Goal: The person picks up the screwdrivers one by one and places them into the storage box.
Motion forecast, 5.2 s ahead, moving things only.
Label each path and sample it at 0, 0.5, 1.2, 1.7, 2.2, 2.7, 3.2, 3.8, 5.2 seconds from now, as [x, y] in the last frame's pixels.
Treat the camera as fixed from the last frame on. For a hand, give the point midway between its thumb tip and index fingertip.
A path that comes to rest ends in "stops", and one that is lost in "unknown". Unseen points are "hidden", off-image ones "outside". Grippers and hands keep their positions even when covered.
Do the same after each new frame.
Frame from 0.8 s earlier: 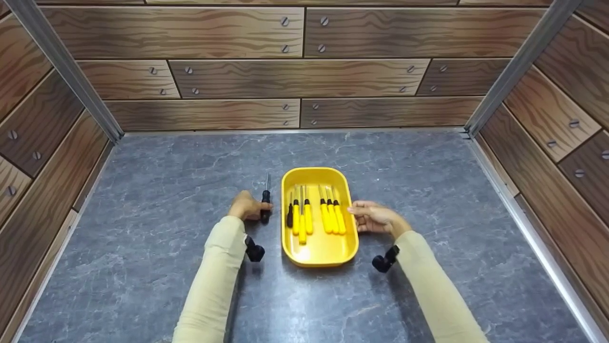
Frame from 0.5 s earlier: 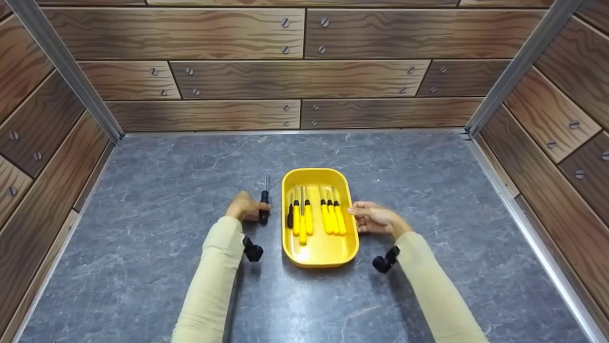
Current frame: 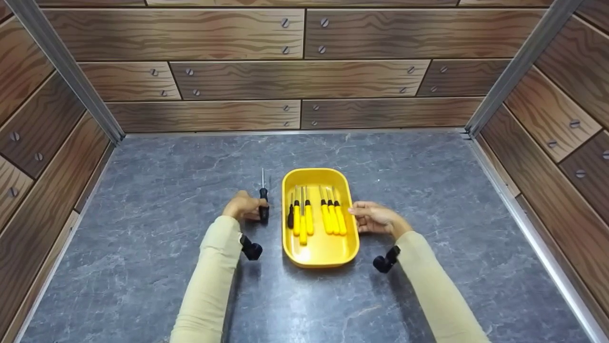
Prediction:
large black-handled screwdriver: [264, 195] [263, 192] [265, 188] [268, 186] [272, 184] [280, 185] [285, 184] [293, 185] [310, 199]
left hand: [275, 209] [275, 206] [278, 204] [281, 203] [286, 202] [292, 202] [297, 202] [305, 203] [319, 211]

